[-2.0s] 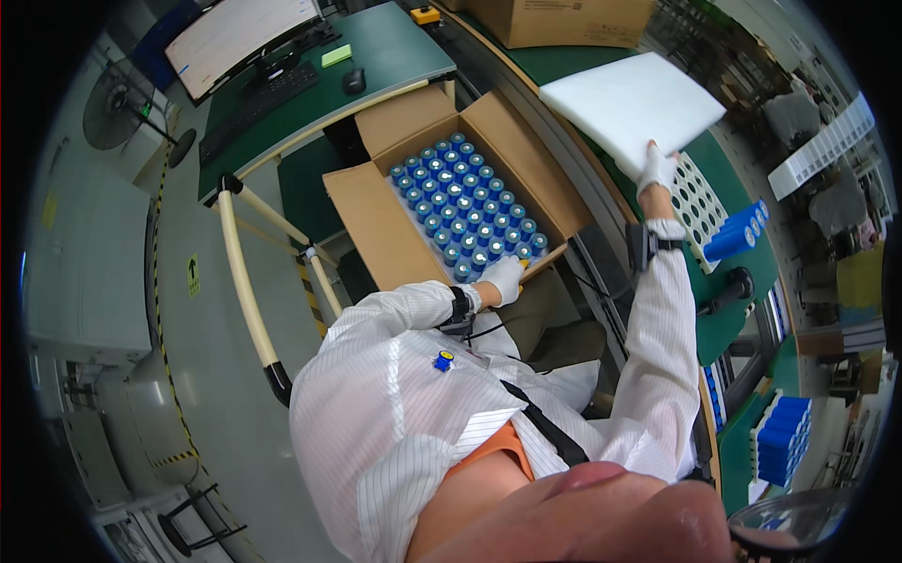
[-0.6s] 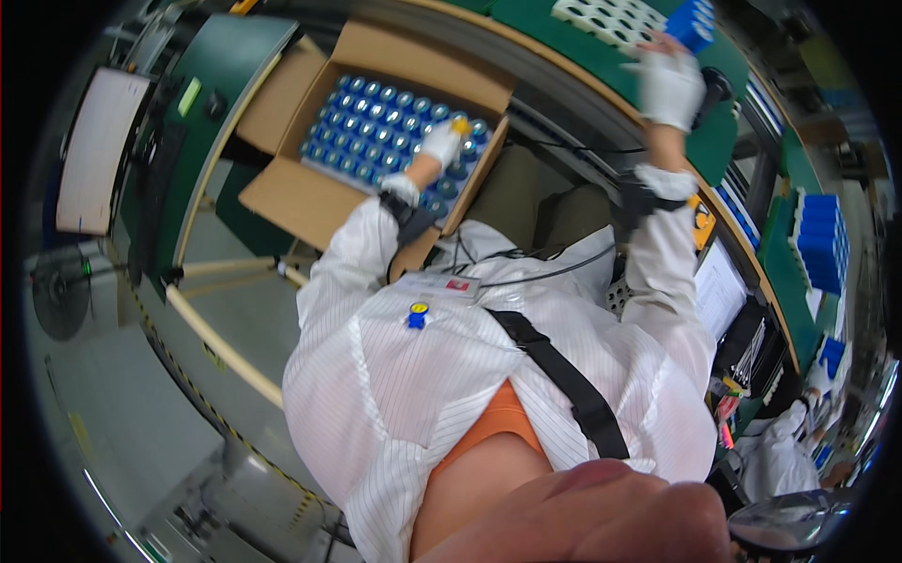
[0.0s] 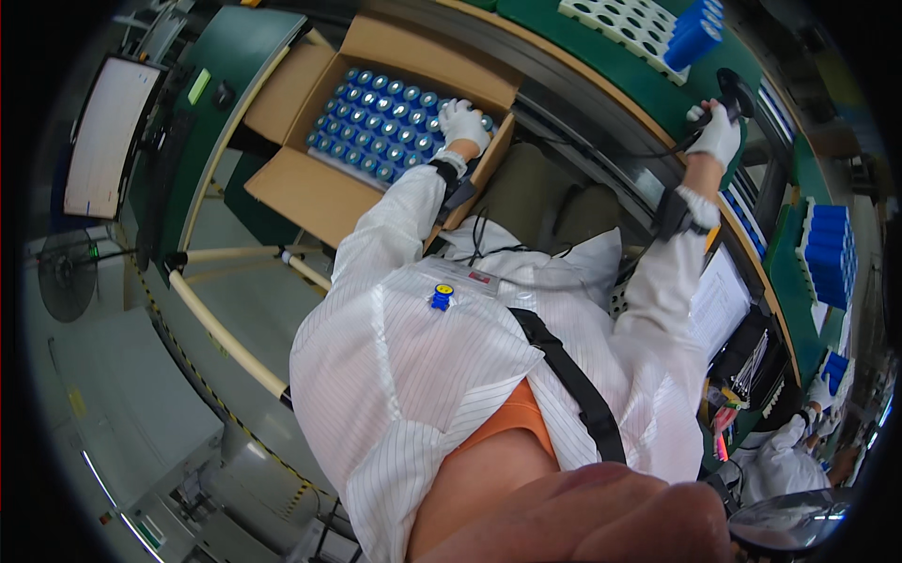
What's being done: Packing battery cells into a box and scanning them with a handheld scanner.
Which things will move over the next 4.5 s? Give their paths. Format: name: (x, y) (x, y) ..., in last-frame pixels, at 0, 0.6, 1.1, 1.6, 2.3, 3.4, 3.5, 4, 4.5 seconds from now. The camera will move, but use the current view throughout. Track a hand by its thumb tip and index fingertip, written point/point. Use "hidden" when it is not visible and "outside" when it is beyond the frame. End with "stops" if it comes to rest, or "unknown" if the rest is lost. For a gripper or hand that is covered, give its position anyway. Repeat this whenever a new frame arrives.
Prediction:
black handheld barcode scanner: (726, 99) (834, 296) (829, 270) (830, 256) (833, 249) (797, 171) (695, 130) (621, 130) (752, 112)
blue cylindrical battery cell: (482, 124) (460, 87) (457, 154) (412, 165) (413, 176) (431, 130) (444, 95) (590, 44) outside
left hand: (485, 131)/(478, 118) (433, 67)/(442, 70) (478, 126)/(482, 133) (416, 137)/(427, 147) (424, 145)/(431, 158) (429, 94)/(440, 109) (444, 55)/(457, 74) (604, 11)/(609, 31) outside
right hand: (710, 98)/(715, 101) (837, 255)/(853, 265) (827, 244)/(841, 254) (819, 220)/(813, 227) (810, 212)/(802, 217) (755, 169)/(772, 162) (679, 145)/(691, 132) (623, 149)/(634, 133) (726, 105)/(728, 108)

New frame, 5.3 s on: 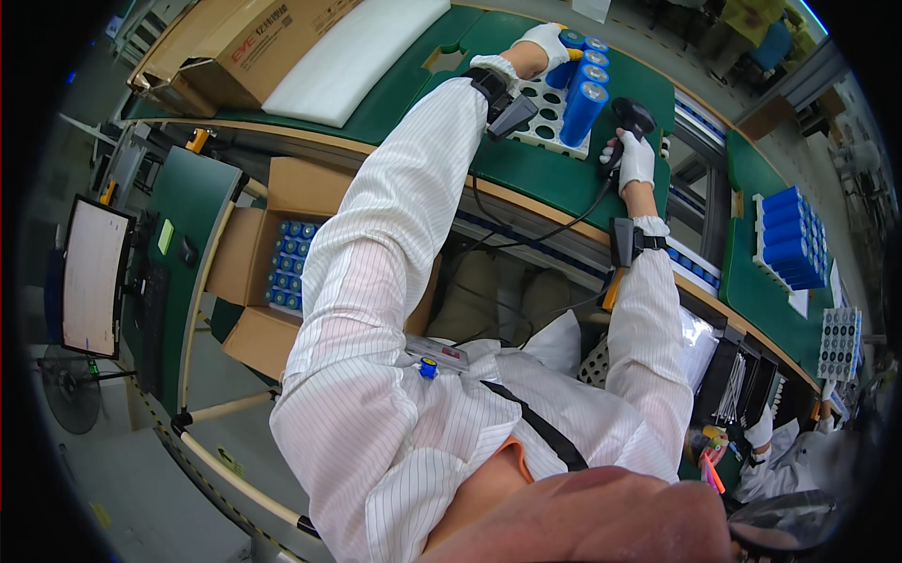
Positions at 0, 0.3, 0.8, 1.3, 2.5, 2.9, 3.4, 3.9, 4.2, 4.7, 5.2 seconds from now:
black handheld barcode scanner: (629, 124) (628, 122) (625, 120) (632, 116) (672, 121) (454, 223) (669, 132) (651, 131) (647, 131) (638, 133) (641, 123)
blue cylindrical battery cell: hidden hidden hidden (375, 256) (366, 223) (374, 175) (476, 88) (557, 73) stops
left hand: (571, 51)/(561, 33) (573, 54)/(556, 33) (558, 59)/(540, 35) (383, 250)/(375, 235) (347, 195)/(363, 197) (364, 135)/(382, 143) (499, 59)/(484, 40) (574, 69)/(555, 41) (575, 67)/(549, 55) (529, 83)/(503, 61) (395, 292)/(387, 273)
right hand: (620, 129)/(618, 130) (620, 129)/(618, 129) (618, 127)/(617, 129) (625, 118)/(619, 116) (647, 120)/(640, 106) (464, 253)/(463, 233) (647, 124)/(637, 119) (639, 125)/(632, 128) (634, 125)/(629, 128) (628, 129)/(623, 133) (629, 115)/(623, 115)

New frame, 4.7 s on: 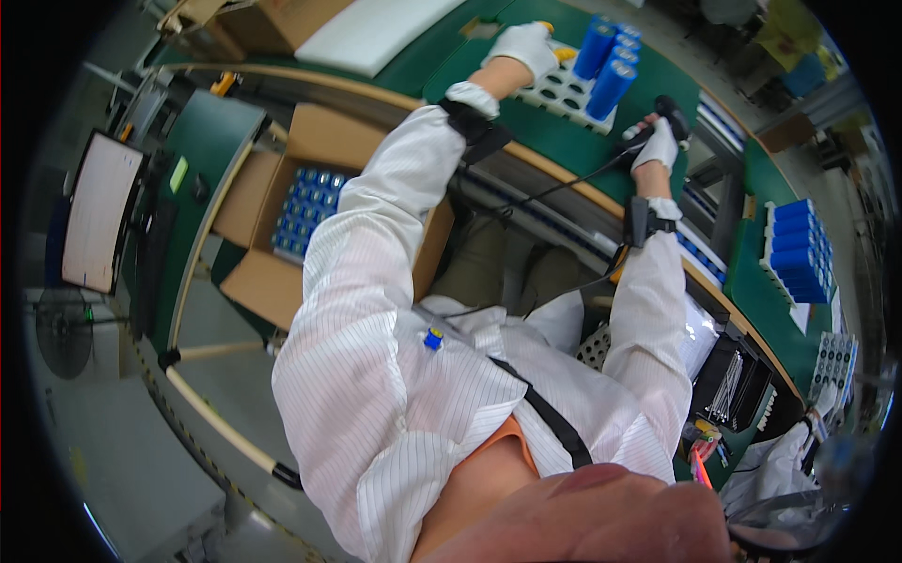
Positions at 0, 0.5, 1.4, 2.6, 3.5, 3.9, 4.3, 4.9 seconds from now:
black handheld barcode scanner: (665, 121) (669, 114) (682, 113) (686, 116) (658, 114) (655, 118) (659, 108) (663, 117)
blue cylindrical battery cell: hidden (389, 232) (382, 173) (574, 54) (592, 64) (591, 52) stops
left hand: (567, 56)/(545, 33) (406, 244)/(400, 224) (352, 149)/(375, 147) (591, 46)/(571, 19) (607, 60)/(580, 44) (568, 62)/(545, 43) (396, 238)/(387, 225) (398, 261)/(395, 250)
right hand: (657, 116)/(651, 119) (659, 105)/(653, 104) (666, 104)/(663, 105) (672, 103)/(669, 108) (649, 110)/(643, 114) (648, 111)/(645, 115) (651, 104)/(645, 106) (656, 108)/(649, 104)

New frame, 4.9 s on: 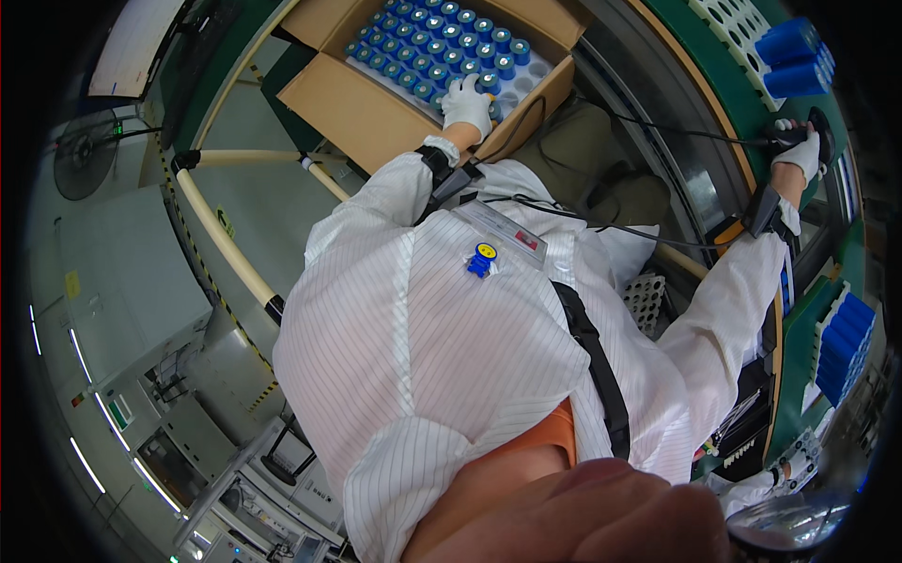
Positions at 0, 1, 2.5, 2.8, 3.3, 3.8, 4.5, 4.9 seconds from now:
black handheld barcode scanner: (810, 138) (719, 77) (803, 119) (802, 120) (803, 115) (798, 123) stops
blue cylindrical battery cell: (479, 108) outside (775, 49) stops
left hand: (484, 113)/(485, 100) outside (789, 57)/(779, 19) (779, 55)/(761, 24) (552, 2)/outside (523, 56)/(517, 41) (529, 42)/(509, 26) (530, 67)/(530, 58)
right hand: (809, 126)/(803, 117) (693, 102)/(694, 93) (797, 111)/(790, 106) (797, 111)/(789, 108) (799, 111)/(792, 103) (799, 117)/(793, 112) stops

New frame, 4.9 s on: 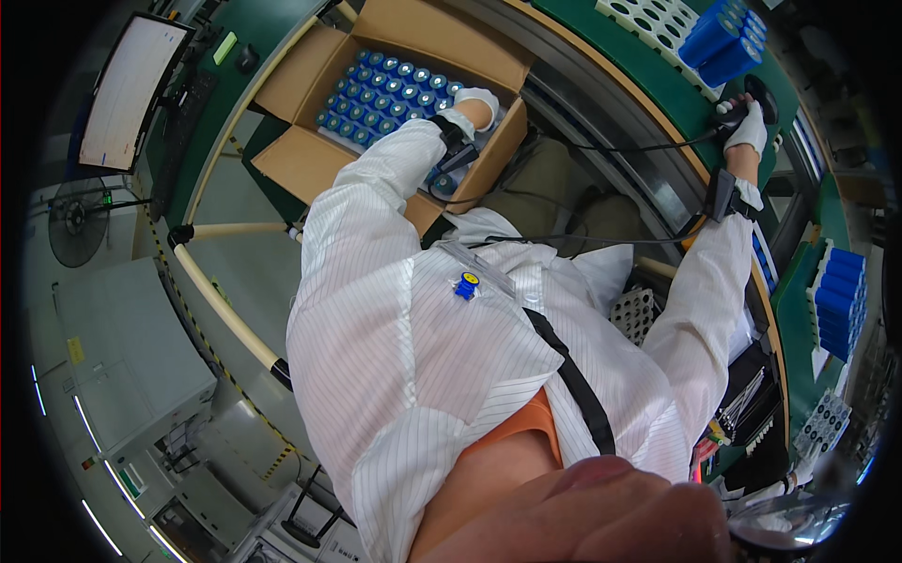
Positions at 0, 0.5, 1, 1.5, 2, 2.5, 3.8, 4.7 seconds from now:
black handheld barcode scanner: (753, 103) (756, 106) (729, 86) (604, 63) (781, 122) (759, 110) stops
blue cylindrical battery cell: (472, 108) (446, 87) (490, 43) (526, 40) outside outside stops
blue cylindrical battery cell: hidden hidden hidden hidden hidden hidden (444, 170) (461, 146)
left hand: (488, 116)/(487, 107) (457, 92)/(458, 92) (496, 33)/(492, 28) (542, 51)/(522, 21) outside (710, 1)/outside (447, 172)/(455, 162) (450, 146)/(452, 137)
right hand: (748, 98)/(740, 90) (752, 97)/(746, 94) (723, 86)/(704, 71) (596, 82)/(588, 85) (778, 109)/(772, 111) (756, 107)/(747, 101) stops

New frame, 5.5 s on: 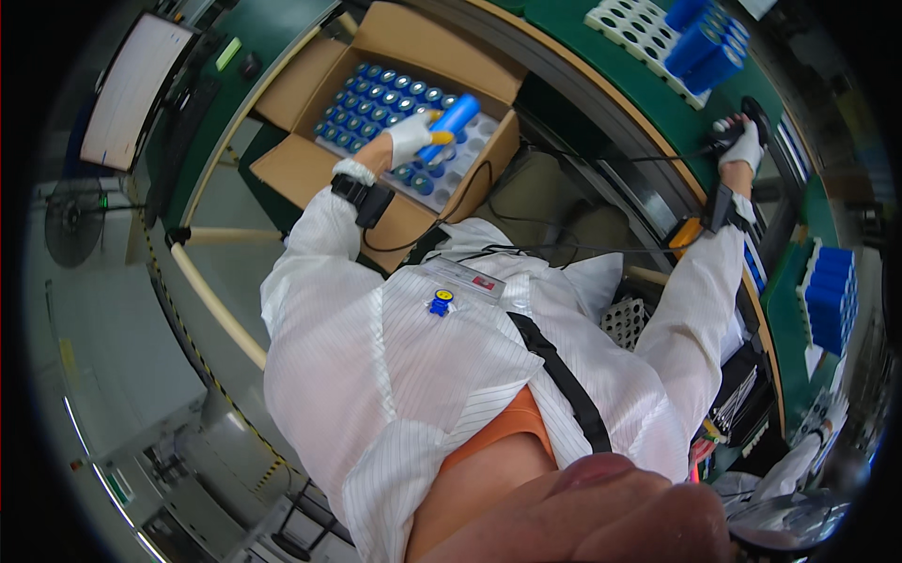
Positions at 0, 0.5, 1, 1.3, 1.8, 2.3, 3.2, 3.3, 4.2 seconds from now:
black handheld barcode scanner: (747, 124) (758, 118) (616, 93) (701, 91) (746, 129) (741, 117) stops
blue cylindrical battery cell: (448, 127) (477, 46) (529, 50) (571, 31) (679, 1) (680, 9) stops
left hand: (456, 138)/(453, 126) (492, 23)/(506, 32) (558, 68)/(531, 31) (589, 49)/(566, 14) (690, 11)/outside (689, 14)/outside (620, 9)/outside (594, 10)/outside (458, 123)/(446, 105)
right hand: (743, 115)/(738, 115) (754, 112)/(738, 93) (607, 110)/(596, 117) (695, 101)/(676, 99) (747, 119)/(738, 120) (737, 113)/(728, 112) (730, 112)/(723, 113) (732, 113)/(726, 114) (731, 109)/(722, 107)

